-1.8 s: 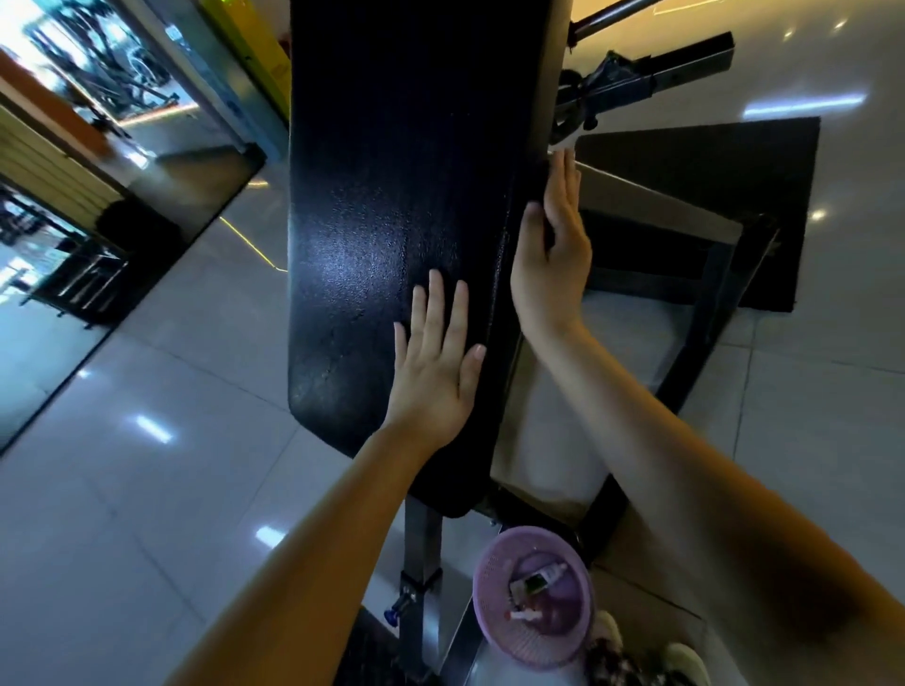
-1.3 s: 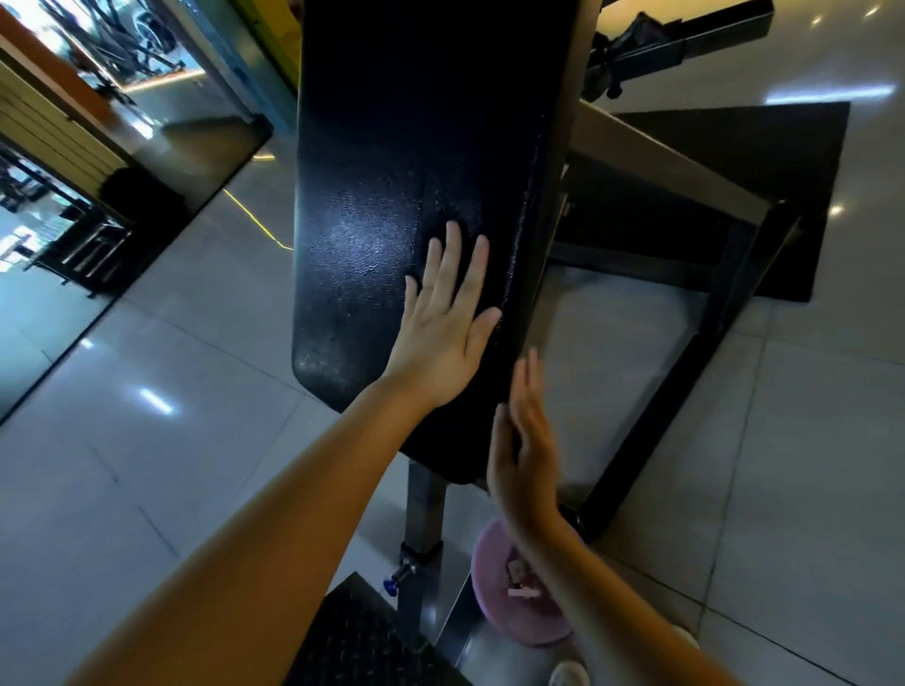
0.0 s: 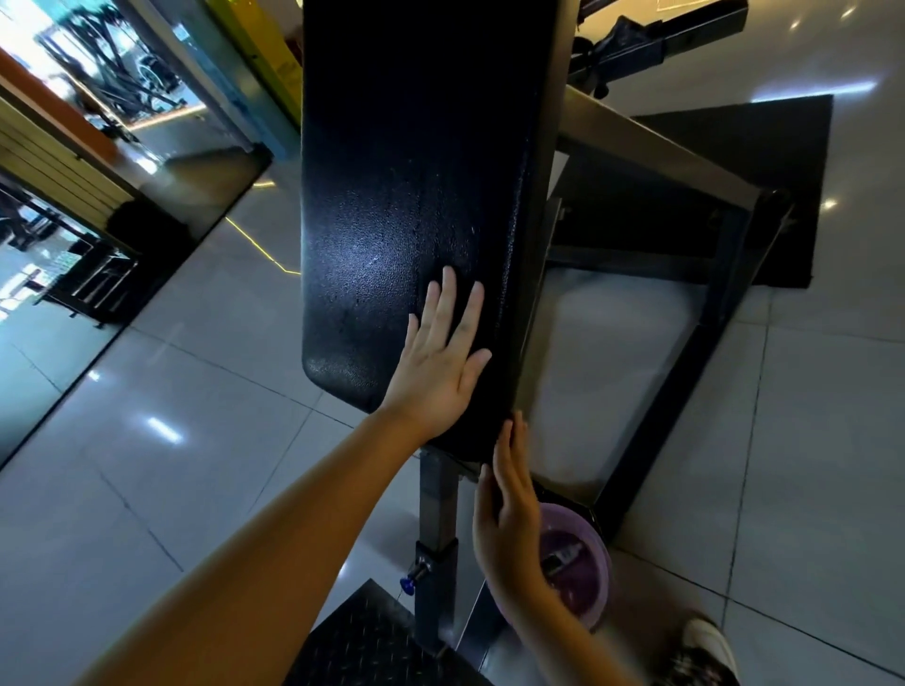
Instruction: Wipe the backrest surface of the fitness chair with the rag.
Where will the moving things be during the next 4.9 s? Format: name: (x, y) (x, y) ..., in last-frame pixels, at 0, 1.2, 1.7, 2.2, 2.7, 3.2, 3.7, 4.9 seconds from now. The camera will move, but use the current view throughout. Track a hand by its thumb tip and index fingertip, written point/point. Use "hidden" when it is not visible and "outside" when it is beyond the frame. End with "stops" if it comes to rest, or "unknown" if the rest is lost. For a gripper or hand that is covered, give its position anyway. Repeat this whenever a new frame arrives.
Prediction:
dark maroon rag: hidden (449, 273) (442, 2) outside outside outside outside outside
left hand: (483, 348)/(469, 285) (484, 345)/(398, 232) (491, 188)/(391, 110) (498, 79)/(394, 41) outside outside outside outside
right hand: (481, 466)/(507, 417) (454, 305)/(449, 292) (470, 53)/(428, 40) outside outside outside outside outside

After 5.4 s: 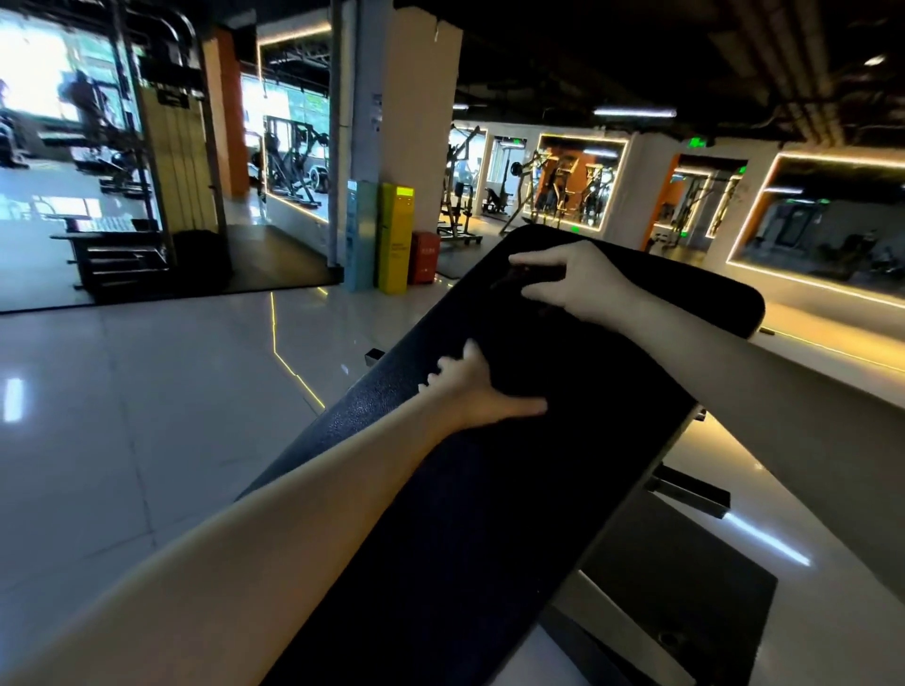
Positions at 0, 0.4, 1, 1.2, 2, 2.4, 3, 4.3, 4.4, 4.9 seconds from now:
dark maroon rag: (534, 287) (544, 330) (595, 340) (554, 335) (540, 251) (557, 319) (525, 254) (570, 263) (572, 275) (590, 393)
left hand: (551, 405)/(472, 342) (532, 315)/(538, 300) (549, 308)/(539, 289) (528, 364)/(498, 317) (510, 417)/(475, 339) (517, 419)/(469, 341) (528, 424)/(463, 327) (529, 421)/(463, 333) (526, 421)/(462, 335) (500, 455)/(459, 338)
right hand: (523, 288)/(510, 252) (532, 260)/(515, 282) (628, 270)/(631, 248) (545, 355)/(558, 294) (509, 274)/(515, 245) (545, 350)/(531, 311) (504, 274)/(499, 250) (537, 271)/(543, 240) (542, 293)/(546, 259) (547, 436)/(554, 386)

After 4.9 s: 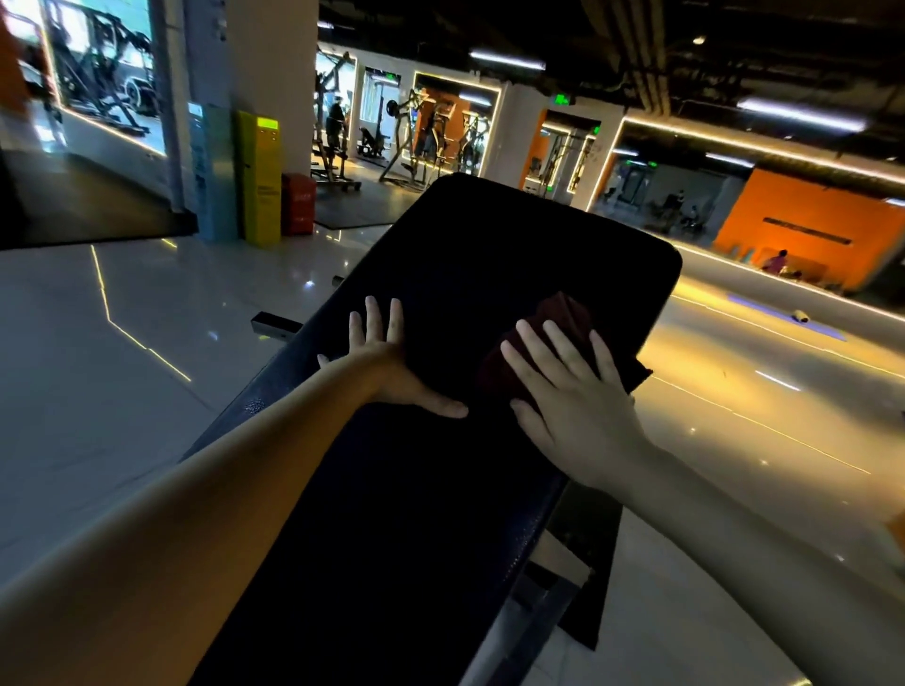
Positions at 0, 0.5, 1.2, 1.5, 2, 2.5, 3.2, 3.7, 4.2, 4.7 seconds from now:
dark maroon rag: (549, 351) (460, 241) (505, 364) (468, 319) (412, 265) (512, 467) (490, 350) (448, 474) (419, 313) (403, 466)
left hand: (462, 422)/(397, 300) (460, 421)/(398, 300) (448, 442)/(379, 335) (448, 440)/(378, 332) (446, 447)/(356, 342) (426, 534)/(363, 374) (420, 539)/(362, 382) (376, 565)/(313, 401) (375, 562)/(314, 399) (326, 611)/(303, 421)
right hand: (513, 398)/(508, 346) (431, 253)/(434, 216) (476, 425)/(465, 362) (427, 350)/(423, 299) (380, 290)/(380, 252) (467, 534)/(475, 468) (447, 374)/(459, 324) (402, 526)/(416, 459) (372, 334)/(384, 288) (340, 514)/(358, 448)

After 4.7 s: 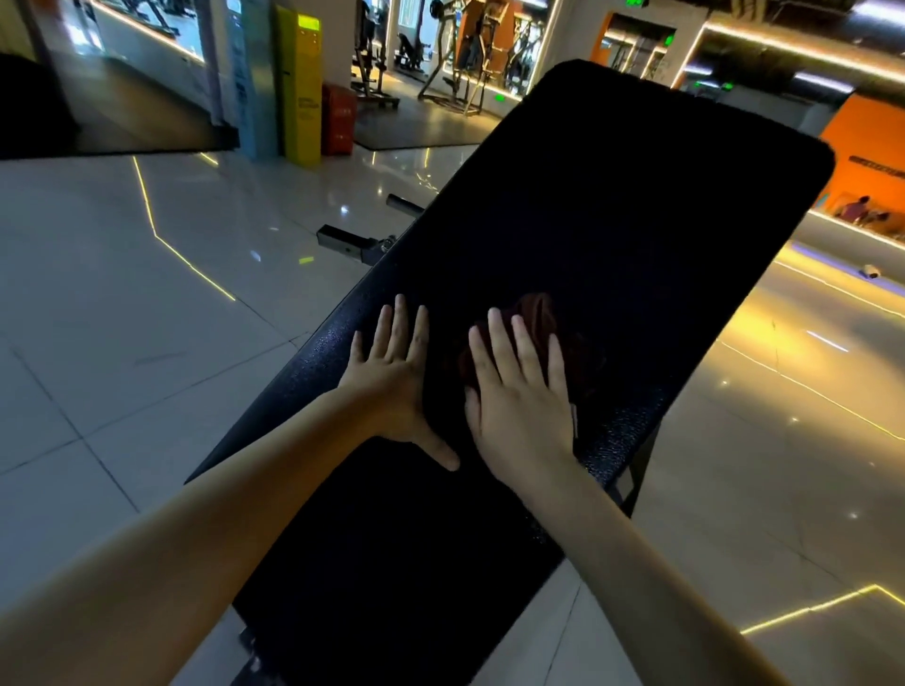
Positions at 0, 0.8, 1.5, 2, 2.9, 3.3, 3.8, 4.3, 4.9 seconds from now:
dark maroon rag: (527, 349) (506, 360) (459, 297) (425, 353) (403, 426) (370, 374) (506, 406) (518, 444) (591, 353)
left hand: (459, 464)/(427, 305) (457, 460)/(396, 325) (444, 473)/(377, 342) (412, 503)/(338, 382) (358, 547)/(291, 413) (356, 559)/(280, 425) (435, 600)/(398, 415) (431, 602)/(393, 416) (429, 609)/(394, 416)
right hand: (470, 386)/(481, 332) (461, 404)/(462, 340) (404, 333)/(403, 281) (364, 386)/(369, 329) (341, 473)/(339, 412) (318, 425)/(313, 368) (475, 448)/(478, 387) (463, 488)/(481, 420) (552, 379)/(575, 324)

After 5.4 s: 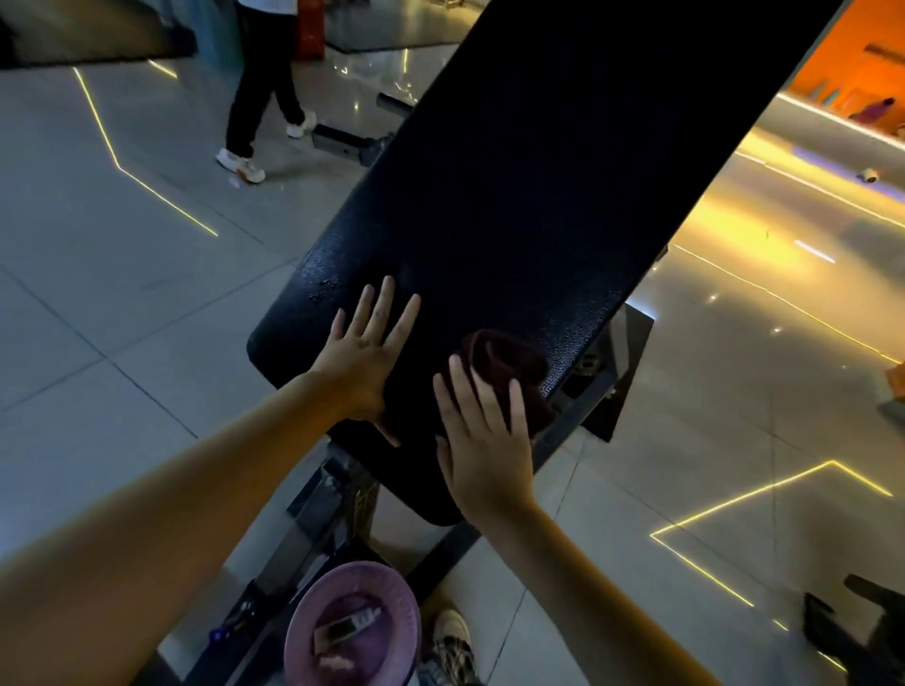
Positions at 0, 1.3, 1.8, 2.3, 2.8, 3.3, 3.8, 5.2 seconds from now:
dark maroon rag: (498, 379) (504, 253) (407, 374) (355, 287) (369, 326) (306, 324) (367, 403) (406, 460)
left hand: (403, 442)/(414, 294) (369, 455)/(376, 301) unknown
right hand: (443, 436)/(449, 379) (484, 292)/(486, 237) (378, 443)/(369, 394) (327, 327)/(310, 282) (354, 379)/(331, 328) (289, 378)/(264, 335) (368, 447)/(330, 408) (413, 518)/(383, 492)

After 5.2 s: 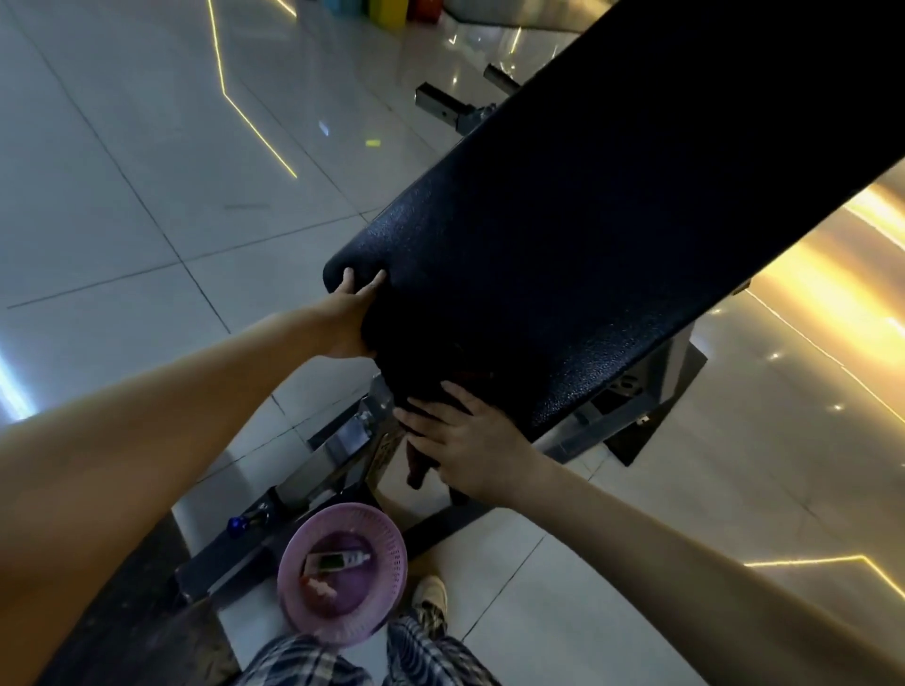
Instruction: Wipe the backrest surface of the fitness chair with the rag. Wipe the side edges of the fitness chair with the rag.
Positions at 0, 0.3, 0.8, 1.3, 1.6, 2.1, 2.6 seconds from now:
dark maroon rag: (445, 410) (544, 456) (333, 468) hidden hidden hidden hidden
left hand: (384, 354)/(380, 267) (382, 384)/(376, 312) (286, 429)/(273, 425) unknown
right hand: (440, 464)/(417, 434) (553, 485)/(511, 469) (361, 373)/(320, 437) unknown

